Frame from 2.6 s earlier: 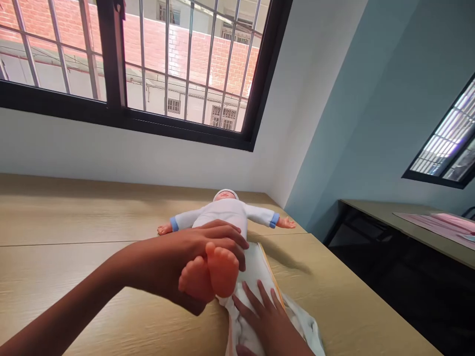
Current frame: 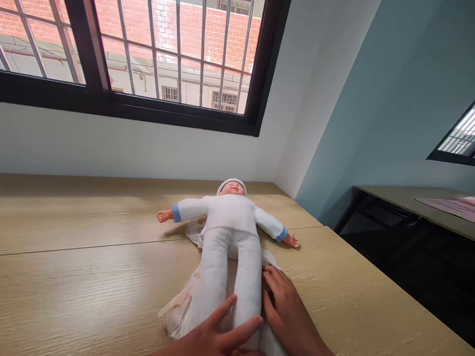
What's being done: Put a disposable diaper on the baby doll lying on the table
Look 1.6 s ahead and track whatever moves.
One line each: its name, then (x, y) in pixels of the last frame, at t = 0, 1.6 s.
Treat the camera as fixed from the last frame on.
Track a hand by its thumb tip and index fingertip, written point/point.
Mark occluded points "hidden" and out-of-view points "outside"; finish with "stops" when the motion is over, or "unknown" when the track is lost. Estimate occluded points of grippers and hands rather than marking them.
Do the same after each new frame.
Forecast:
white disposable diaper: (226, 287) (223, 296)
right hand: (266, 288)/(253, 287) (239, 236)/(241, 227)

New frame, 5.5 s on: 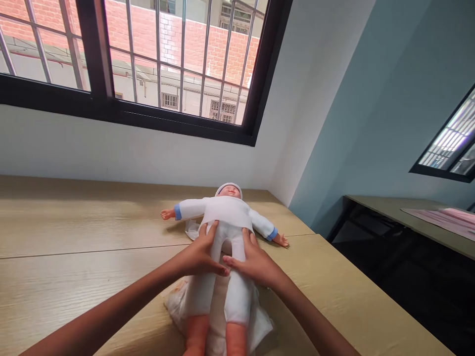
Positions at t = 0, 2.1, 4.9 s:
white disposable diaper: (219, 302) (209, 302) (233, 226)
left hand: (228, 277)/(213, 221) (189, 267)/(221, 233) unknown

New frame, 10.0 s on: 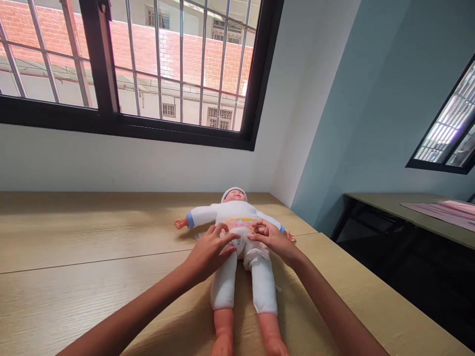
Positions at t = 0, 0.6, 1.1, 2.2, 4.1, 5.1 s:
right hand: (248, 235)/(251, 229) (250, 238)/(252, 231) (249, 238)/(256, 233) (248, 241)/(256, 237) (257, 229)/(258, 233) (258, 226)/(257, 220)

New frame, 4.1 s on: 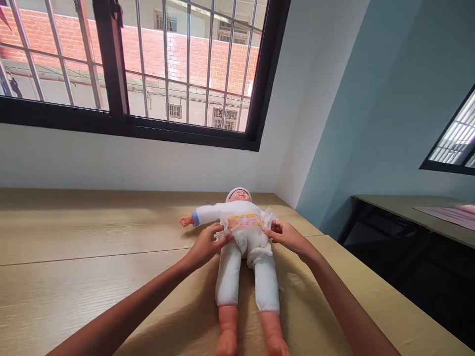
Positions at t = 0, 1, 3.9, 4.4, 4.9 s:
baby doll in white outfit: (243, 231) (243, 231) (246, 241) stops
white disposable diaper: (246, 230) (251, 231) (247, 251) (235, 254) (254, 245)
right hand: (261, 229)/(262, 233) (262, 225)/(262, 220) (256, 253)/(253, 231) (244, 257)/(237, 252) (239, 243)/(239, 252)

